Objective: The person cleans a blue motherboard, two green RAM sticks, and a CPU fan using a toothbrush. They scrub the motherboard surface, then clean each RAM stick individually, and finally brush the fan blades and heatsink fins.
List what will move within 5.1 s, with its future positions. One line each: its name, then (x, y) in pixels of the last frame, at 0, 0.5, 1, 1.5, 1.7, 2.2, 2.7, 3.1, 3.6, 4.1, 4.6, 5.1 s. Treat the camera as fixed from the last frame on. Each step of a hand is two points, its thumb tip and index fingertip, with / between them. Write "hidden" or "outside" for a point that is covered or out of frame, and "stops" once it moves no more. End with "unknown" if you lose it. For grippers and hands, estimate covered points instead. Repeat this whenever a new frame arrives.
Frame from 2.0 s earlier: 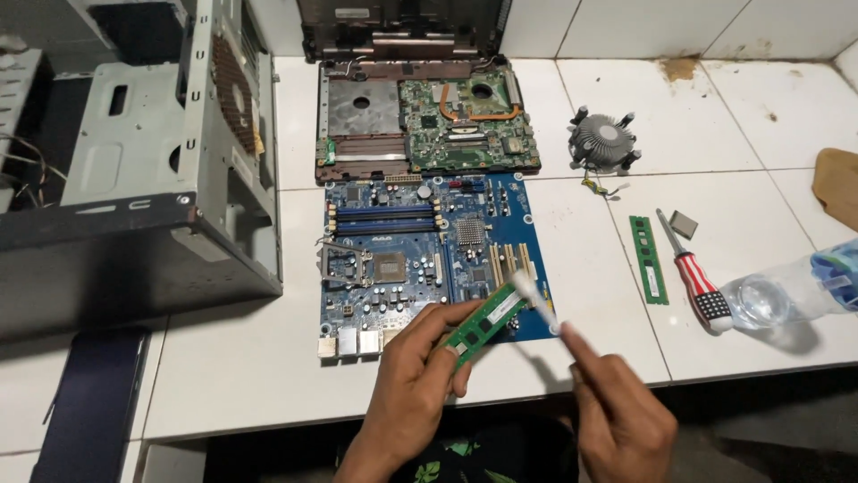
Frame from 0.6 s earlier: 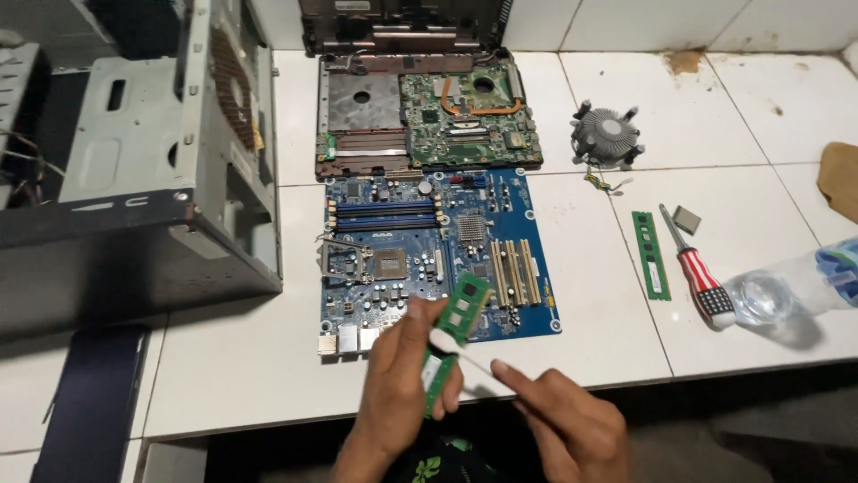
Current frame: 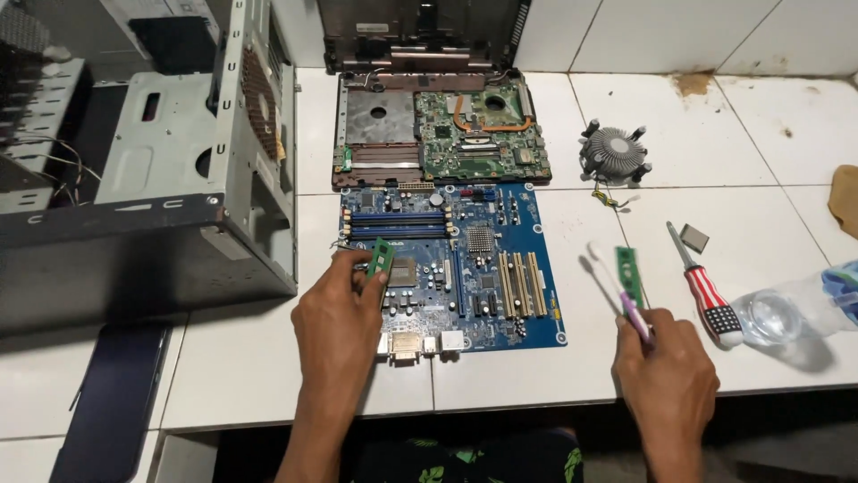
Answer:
purple and white toothbrush: (623, 298) (636, 337) (591, 358) (575, 342) (552, 355) (550, 360) (627, 340) (523, 369) (507, 386) (605, 351) (632, 347) (510, 382)
green RAM stick: (630, 284) (614, 348) (557, 347) (487, 312) (480, 308) (485, 308) (534, 376) (494, 313) (500, 318) (503, 331) (544, 384) (488, 308)
left hand: (379, 277)/(371, 264) (451, 315)/(442, 290) (531, 388)/(536, 354) (458, 342)/(478, 327) (451, 337)/(471, 325) (460, 346)/(480, 334) (513, 388)/(509, 312) (452, 331)/(461, 292) (454, 334)/(463, 292) (447, 346)/(460, 302) (507, 396)/(530, 351) (448, 336)/(465, 298)
right hand: (627, 328)/(643, 320) (628, 369)/(636, 375) (546, 375)/(567, 377) (582, 374)/(586, 344) (563, 383)/(557, 356) (561, 392)/(554, 358) (584, 372)/(591, 367) (541, 423)/(518, 370) (527, 429)/(504, 386) (606, 391)/(617, 342) (584, 379)/(598, 359) (528, 424)/(509, 378)

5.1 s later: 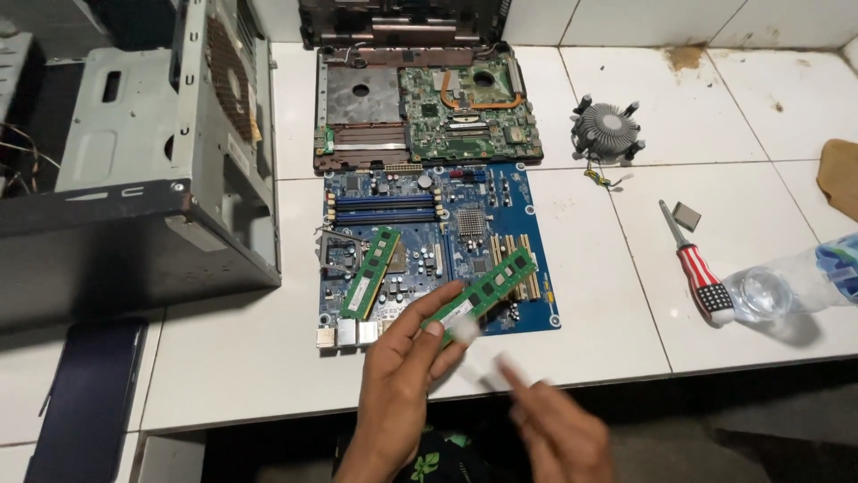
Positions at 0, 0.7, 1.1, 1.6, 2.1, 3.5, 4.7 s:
purple and white toothbrush: (504, 368) (574, 327) (612, 312) (524, 370) (524, 350) (510, 244) (566, 286)
green RAM stick: (481, 294) (484, 298) (556, 372) (479, 318) (457, 315) (344, 270) (344, 270)
left hand: (440, 324)/(457, 283) (444, 333)/(454, 284) (506, 379)/(517, 317) (449, 333)/(444, 277) (425, 331)/(430, 281) (469, 327)/(446, 306) (461, 320)/(447, 309)
right hand: (523, 409)/(503, 364) (580, 364)/(577, 325) (596, 361)/(590, 330) (541, 403)/(527, 353) (549, 387)/(529, 344) (551, 258)/(510, 239) (593, 290)/(564, 277)

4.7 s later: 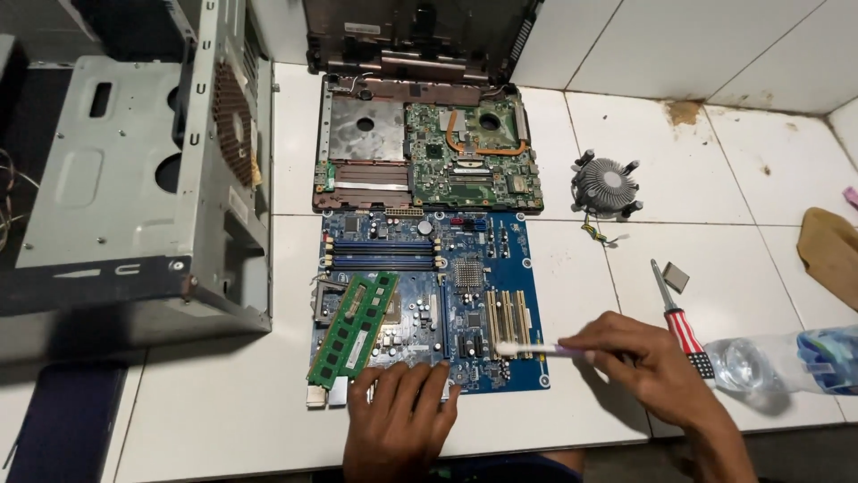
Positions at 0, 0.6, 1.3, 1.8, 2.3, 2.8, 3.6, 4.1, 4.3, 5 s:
purple and white toothbrush: (560, 350) (576, 335) (544, 295) (523, 275) (486, 317) (474, 309) (490, 324) (474, 337) (474, 401) (485, 376)
left hand: (457, 383)/(443, 371) (457, 380)/(444, 367) (459, 379)/(448, 365) (461, 384)/(450, 361) (468, 384)/(453, 360) (454, 397)/(453, 349) (437, 399)/(455, 353) (440, 397)/(446, 367) stops
right hand: (587, 357)/(560, 341) (605, 345)/(580, 330) (576, 314)/(553, 289) (553, 295)/(531, 269) (486, 361)/(486, 316) (470, 349)/(474, 308) (489, 367)/(493, 323) (479, 384)/(474, 348) (488, 437)/(478, 402) (496, 424)/(491, 394)

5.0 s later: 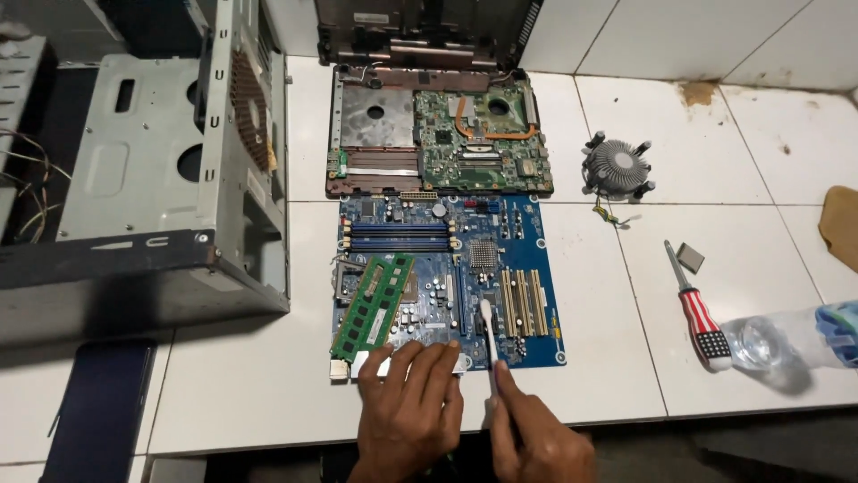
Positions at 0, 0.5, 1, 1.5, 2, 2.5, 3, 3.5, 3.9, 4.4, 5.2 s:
purple and white toothbrush: (495, 358) (500, 407) (548, 413) (495, 425) (552, 410) (578, 398) (569, 369) (556, 349) (545, 373) (547, 354) (567, 296)
right hand: (506, 405)/(501, 375) (517, 458)/(512, 408) (567, 456)/(555, 398) (539, 471)/(529, 427) (574, 444)/(563, 408) (598, 436)/(584, 401) (586, 401)/(575, 363) (570, 389)/(565, 347) (554, 409)/(549, 368) (558, 402)/(553, 354) (602, 303)/(568, 296)

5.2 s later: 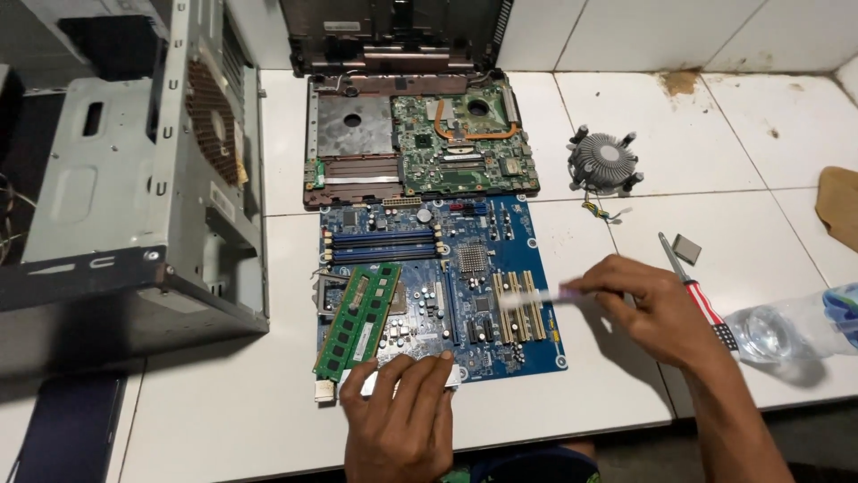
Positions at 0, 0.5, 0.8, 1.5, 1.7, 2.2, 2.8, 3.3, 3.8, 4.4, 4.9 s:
purple and white toothbrush: (560, 293) (521, 252) (522, 254) (614, 176) (615, 149) (652, 225) (500, 389) (492, 378) (507, 380) (488, 407) (534, 425)
CPU fan with round heatsink: (603, 161) (603, 161) (603, 161) (603, 161) (604, 161) (617, 209) (430, 336) (462, 365) (485, 377) (463, 369) (473, 398)
left hand: (447, 386)/(448, 359) (446, 388)/(448, 360) (447, 388)/(448, 359) (448, 389)/(448, 360) (448, 394)/(450, 362) (467, 414)/(437, 345) (370, 334)/(418, 280) (411, 356)/(456, 310) (433, 357)/(479, 317) (416, 352)/(468, 311) (437, 399)/(465, 309)
right hand: (597, 298)/(562, 292) (556, 253)/(527, 244) (556, 255)/(525, 249) (599, 205)/(621, 164) (595, 187)/(639, 116) (588, 255)/(641, 161) (525, 456)/(514, 396) (511, 460)/(508, 395) (533, 462)/(525, 394) (518, 477)/(512, 415) (599, 444)/(561, 408)

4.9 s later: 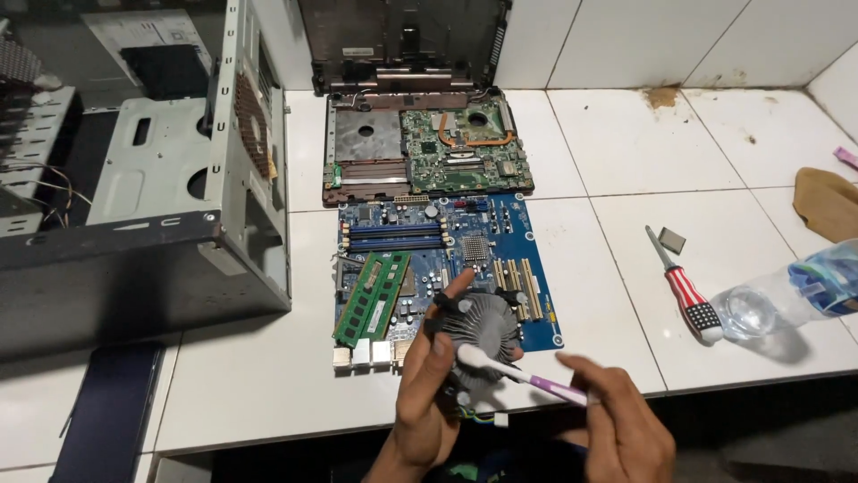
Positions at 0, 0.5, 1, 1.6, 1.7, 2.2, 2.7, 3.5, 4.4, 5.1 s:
purple and white toothbrush: (531, 380) (531, 365) (518, 393) (506, 410) (516, 405) (470, 420) (474, 398) (480, 425) (534, 395) (535, 397)
CPU fan with round heatsink: (475, 338) (465, 354) (465, 356) (435, 334) (434, 335) (418, 344) (420, 349) (429, 357) (446, 368) (455, 367)
left hand: (444, 335)/(468, 276) (409, 319)/(481, 297) (418, 322)/(487, 299) (392, 313)/(451, 281) (379, 316)/(438, 277) (376, 367)/(395, 272) (379, 369)/(408, 280) (396, 368)/(437, 296) (423, 389)/(459, 313) (432, 387)/(468, 312)
right hand: (590, 395)/(554, 362) (554, 406)/(533, 370) (558, 420)/(537, 386) (531, 438)/(510, 410) (540, 438)/(523, 402) (480, 464)/(487, 415) (492, 448)/(493, 395) (517, 454)/(501, 412) (577, 435)/(538, 379) (581, 460)/(537, 398)

